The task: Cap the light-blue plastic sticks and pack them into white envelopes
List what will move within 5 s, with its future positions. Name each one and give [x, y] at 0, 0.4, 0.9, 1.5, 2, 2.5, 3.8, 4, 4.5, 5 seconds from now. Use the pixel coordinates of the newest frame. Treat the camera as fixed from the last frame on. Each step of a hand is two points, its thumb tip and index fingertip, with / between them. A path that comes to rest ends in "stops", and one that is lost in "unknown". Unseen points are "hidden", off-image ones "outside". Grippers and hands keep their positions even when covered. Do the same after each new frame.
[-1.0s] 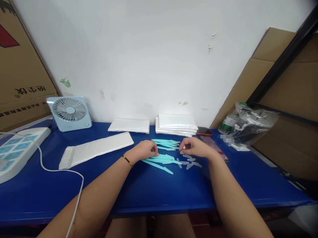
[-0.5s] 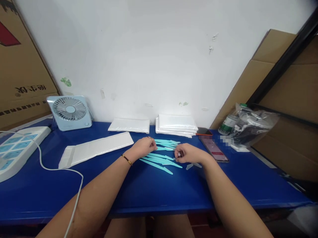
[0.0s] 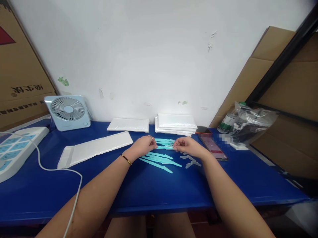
light-blue plastic stick: [166, 161] [166, 161] [166, 161] [166, 161] [166, 161] [166, 161] [166, 161] [166, 161] [168, 161] [168, 147]
light-blue plastic stick: [160, 155] [160, 155] [160, 155] [164, 143] [165, 141] [165, 141] hidden hidden hidden hidden
left hand: [158, 146]/[155, 149] [157, 146]/[154, 148] [160, 149]/[159, 147] [158, 144]/[156, 145] [158, 142]/[156, 143] [158, 143]/[157, 143] [157, 146]/[154, 147] [158, 147]/[155, 148] [163, 157]/[161, 155] [160, 149]/[156, 150]
right hand: [175, 149]/[174, 149] [176, 148]/[175, 148] [176, 146]/[176, 145] [181, 141]/[180, 140] [177, 143]/[177, 140] [176, 143]/[176, 140] [179, 149]/[178, 148] [177, 150]/[175, 149] [190, 155]/[188, 152] [185, 152]/[183, 152]

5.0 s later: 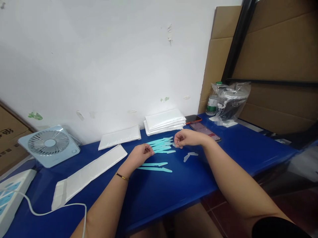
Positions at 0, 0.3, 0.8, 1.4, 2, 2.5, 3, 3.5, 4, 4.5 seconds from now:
light-blue plastic stick: [156, 169] [156, 169] [156, 169] [156, 169] [156, 169] [156, 169] [158, 168] [161, 146] stops
light-blue plastic stick: [154, 165] [154, 165] [154, 165] [160, 154] [160, 146] [160, 146] hidden hidden hidden hidden
small clear plastic cap: [186, 158] [186, 158] [186, 158] [186, 158] [186, 158] [186, 158] [186, 158] [173, 143] [166, 144] [165, 144]
left hand: [155, 153]/[153, 155] [155, 153]/[153, 155] [153, 150]/[153, 146] [154, 158]/[152, 160] [153, 149]/[153, 152] [153, 150]/[153, 152] [157, 163]/[157, 157] [154, 152]/[153, 154] [153, 148]/[151, 150] [154, 149]/[153, 150]
right hand: [179, 148]/[178, 148] [175, 149]/[175, 149] [174, 144]/[172, 142] [182, 147]/[181, 145] [172, 141]/[172, 141] [170, 143]/[170, 142] [176, 150]/[173, 147] [174, 147]/[173, 146] [167, 145]/[167, 143] [166, 146]/[167, 144]

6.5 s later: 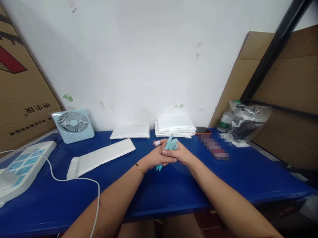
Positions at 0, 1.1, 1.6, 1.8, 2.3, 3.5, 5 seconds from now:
white padded envelope: [101, 157] [101, 157] [101, 157] [101, 157] [137, 165] [149, 166] [150, 168]
bunch of light-blue plastic sticks: [167, 151] [174, 140] [165, 153] [165, 151] [175, 143] [179, 152] [175, 160]
left hand: [177, 160]/[175, 155] [172, 150]/[169, 153] [163, 158]/[159, 156] [147, 156]/[147, 141] [142, 181]/[151, 184] [159, 175]/[154, 145] [165, 178]/[159, 149]
right hand: [164, 154]/[158, 144] [175, 135]/[174, 130] [169, 153]/[168, 153] [171, 152]/[171, 150] [173, 145]/[176, 146] [185, 147]/[184, 148] [184, 138]/[171, 140]

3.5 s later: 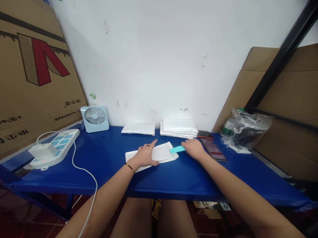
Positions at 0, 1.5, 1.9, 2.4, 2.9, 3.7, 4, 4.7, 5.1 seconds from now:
white padded envelope: [152, 156] [152, 158] [152, 157] [152, 158] [152, 158] [163, 160] [162, 160] [160, 157] [160, 154]
bunch of light-blue plastic sticks: [179, 149] [175, 155] [174, 155] hidden hidden hidden hidden hidden hidden
left hand: [159, 165]/[157, 140] [164, 168]/[162, 145] [164, 168]/[162, 144] [164, 168]/[162, 144] [164, 168]/[162, 144] [162, 192]/[166, 175] [162, 173]/[161, 173] [163, 173]/[166, 168] [163, 169]/[165, 169]
right hand: [185, 146]/[185, 147] [184, 137]/[173, 138] [180, 139]/[171, 139] [178, 156]/[174, 153] [175, 160]/[172, 146] [174, 183]/[174, 183] [171, 173]/[171, 173] [170, 177]/[167, 174] [167, 172]/[166, 167]

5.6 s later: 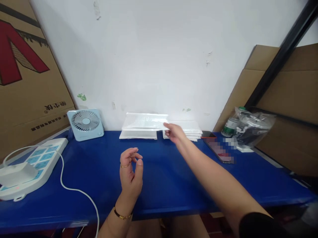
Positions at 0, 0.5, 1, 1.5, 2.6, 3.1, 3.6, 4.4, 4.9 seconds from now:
white padded envelope: [146, 122] [144, 130] stops
white padded envelope: [183, 126] [182, 127] [183, 129] [168, 154] [135, 125] [121, 148] [115, 159] stops
bunch of light-blue plastic sticks: hidden hidden hidden hidden [171, 164] [172, 167] [179, 166] stops
light-blue plastic stick: hidden hidden hidden hidden hidden [153, 154] [159, 152] [171, 151] [170, 152]
left hand: [140, 161]/[137, 150] [147, 160]/[148, 152] [162, 161]/[158, 151] [157, 145]/[151, 138] [131, 109]/[123, 90] [150, 149]/[145, 130] [154, 153]/[153, 154] [165, 151]/[164, 153] [166, 156]/[165, 158]
right hand: [164, 124]/[166, 127] [172, 130]/[171, 126] [185, 130]/[183, 127] [186, 170]/[182, 141] [174, 167]/[169, 152] [174, 169]/[168, 156] [191, 157]/[187, 154] [181, 152]/[181, 153] [175, 156]/[176, 155]

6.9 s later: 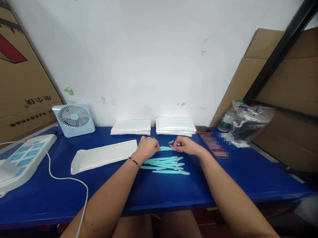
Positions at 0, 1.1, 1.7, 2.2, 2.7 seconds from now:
light-blue plastic stick: [164, 159] [166, 160] [164, 154] [165, 151] [163, 151]
left hand: [160, 148]/[157, 151] [165, 154]/[160, 154] [158, 152]/[155, 150] [160, 151]/[157, 152] [155, 162]/[154, 162]
right hand: [174, 149]/[176, 149] [181, 161]/[180, 157] [175, 158]/[175, 155] [175, 151]/[176, 151] [171, 154]/[171, 153]

